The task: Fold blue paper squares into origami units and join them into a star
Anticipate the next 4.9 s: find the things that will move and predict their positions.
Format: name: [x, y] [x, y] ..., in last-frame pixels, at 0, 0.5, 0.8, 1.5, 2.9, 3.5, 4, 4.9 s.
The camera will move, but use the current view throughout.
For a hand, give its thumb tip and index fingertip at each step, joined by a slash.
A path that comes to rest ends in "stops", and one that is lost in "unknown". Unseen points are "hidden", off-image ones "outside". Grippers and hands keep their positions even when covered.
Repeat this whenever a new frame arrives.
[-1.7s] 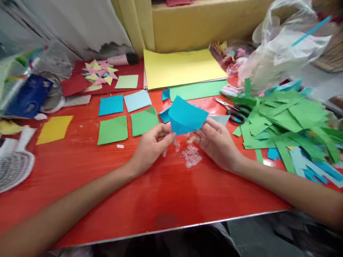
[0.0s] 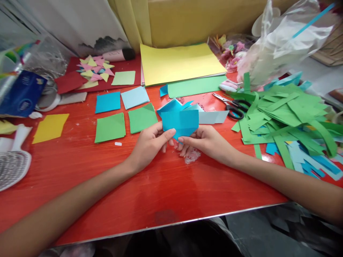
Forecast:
blue paper square folded into an origami unit: [180, 123] [172, 127] [174, 133] [182, 141] [185, 149] [185, 151] [187, 145] [180, 124]
left hand: [178, 131]/[173, 138] [169, 123]/[164, 120] [170, 126]/[163, 127] [174, 141]/[178, 139] [177, 134]/[177, 128] [178, 139]/[179, 127] [180, 143]/[181, 127] [174, 127]/[169, 126]
right hand: [175, 141]/[181, 145] [178, 135]/[185, 142] [181, 127]/[184, 136] [185, 127]/[178, 126] [181, 136]/[181, 135] [181, 137]/[181, 128] [183, 132]/[186, 122] [181, 132]/[182, 129]

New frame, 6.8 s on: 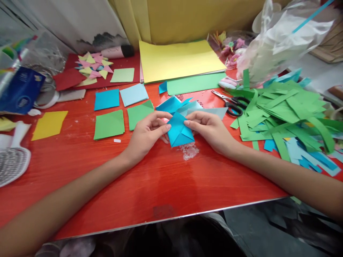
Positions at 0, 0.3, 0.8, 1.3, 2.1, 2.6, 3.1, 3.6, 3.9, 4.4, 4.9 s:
blue paper square folded into an origami unit: [180, 131] [180, 132] [182, 133] [184, 134] [181, 139] [178, 133] [178, 137] [176, 137] [177, 138] [175, 138] [175, 128]
left hand: [174, 127]/[172, 120] [172, 125]/[175, 120] [171, 126]/[177, 123] [174, 132]/[182, 133] [178, 131]/[180, 127] [175, 125]/[175, 119] [176, 128]/[176, 127] [176, 128]/[176, 129] [177, 129]/[175, 131] [175, 126]/[171, 134] [171, 123]/[166, 124]
right hand: [183, 121]/[186, 124] [185, 121]/[185, 119] [185, 121]/[185, 119] [183, 120]/[182, 118] [180, 129]/[178, 121] [180, 126]/[180, 127] [178, 129]/[178, 131] [175, 133]/[177, 137] [176, 133]/[177, 137] [176, 133]/[180, 139] [178, 126]/[182, 130]

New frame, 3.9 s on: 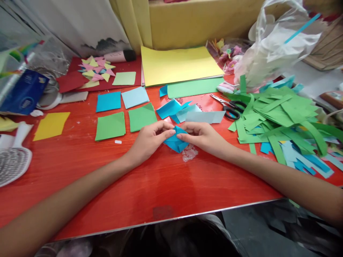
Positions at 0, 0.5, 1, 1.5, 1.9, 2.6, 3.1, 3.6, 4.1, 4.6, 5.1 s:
blue paper square folded into an origami unit: [176, 140] [175, 140] [175, 130] [177, 128] [176, 127] [178, 128] [178, 129] [177, 133] [182, 132] [182, 138] [172, 142]
left hand: [177, 131]/[175, 133] [175, 129]/[171, 136] [171, 125]/[166, 126] [175, 130]/[175, 126] [174, 128]/[169, 125] [170, 127]/[174, 128] [175, 134]/[178, 128] [175, 130]/[175, 127] [175, 132]/[170, 132] [179, 137]/[174, 135] [177, 133]/[172, 140]
right hand: [176, 135]/[177, 139] [176, 135]/[179, 141] [177, 129]/[182, 132] [180, 125]/[182, 130] [179, 128]/[179, 129] [187, 123]/[182, 124] [180, 132]/[174, 115] [178, 131]/[185, 139] [181, 125]/[182, 132] [180, 131]/[181, 138] [175, 140]/[179, 144]

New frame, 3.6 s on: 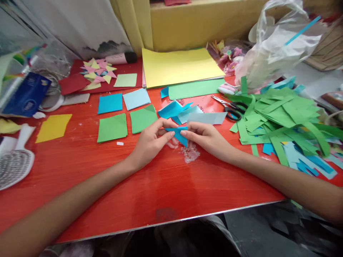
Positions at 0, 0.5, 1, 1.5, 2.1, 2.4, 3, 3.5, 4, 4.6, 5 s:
blue paper square folded into an origami unit: [179, 134] [184, 133] [185, 139] [174, 144] [179, 127] [181, 126] [180, 128] [177, 128] [178, 128] [179, 129] [177, 133]
left hand: [177, 132]/[177, 128] [177, 133]/[172, 134] [182, 138]/[176, 137] [179, 135]/[174, 142] [175, 130]/[173, 128] [176, 130]/[173, 128] [176, 131]/[178, 129] [174, 130]/[176, 132] [178, 131]/[174, 131] [177, 133]/[176, 120] [180, 133]/[174, 135]
right hand: [180, 133]/[187, 141] [183, 127]/[184, 133] [182, 132]/[183, 139] [177, 141]/[181, 145] [181, 128]/[182, 126] [186, 124]/[188, 121] [188, 127]/[184, 126] [184, 129]/[181, 128] [182, 129]/[180, 124] [180, 131]/[180, 131] [178, 136]/[182, 139]

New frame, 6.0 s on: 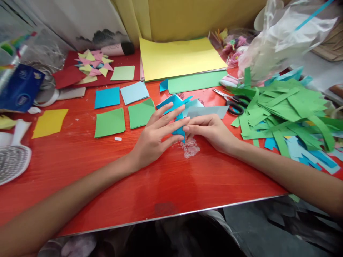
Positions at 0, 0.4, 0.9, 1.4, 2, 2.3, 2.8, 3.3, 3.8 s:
blue paper square folded into an origami unit: [181, 128] [171, 128] [172, 127] [176, 127] [176, 131] [176, 132] [175, 130] [174, 134] [175, 136]
left hand: [182, 137]/[194, 120] [179, 131]/[182, 121] [179, 124]/[173, 131] [178, 125]/[170, 135] [178, 129]/[171, 137] [177, 128]/[173, 134] [178, 126]/[178, 124] [177, 130]/[178, 130] [181, 132]/[178, 135]
right hand: [180, 130]/[183, 135] [183, 123]/[182, 129] [176, 136]/[175, 138] [179, 131]/[177, 138] [177, 136]/[184, 143] [177, 136]/[179, 140] [178, 133]/[176, 137] [178, 132]/[189, 143] [180, 129]/[190, 141]

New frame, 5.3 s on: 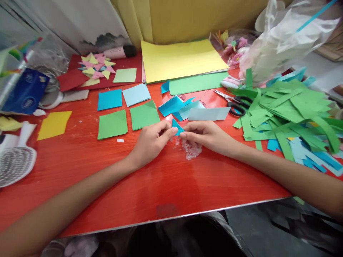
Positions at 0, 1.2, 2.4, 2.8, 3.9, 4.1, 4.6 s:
blue paper square folded into an origami unit: [177, 128] [176, 137] hidden [156, 84] stops
creased blue paper square: [171, 106] [171, 106] [175, 90] [189, 119] [182, 118] [188, 116] [181, 135]
left hand: [180, 129]/[168, 140] [176, 130]/[171, 141] [164, 87]/[163, 93] [178, 115]/[180, 111] [165, 114]/[174, 106] [163, 112]/[167, 100] [174, 123]/[179, 122]
right hand: [180, 134]/[186, 141] [179, 134]/[189, 142] [183, 126]/[185, 137] [186, 117]/[185, 123] [198, 111]/[192, 105] [205, 109]/[199, 104] [194, 120]/[183, 118]

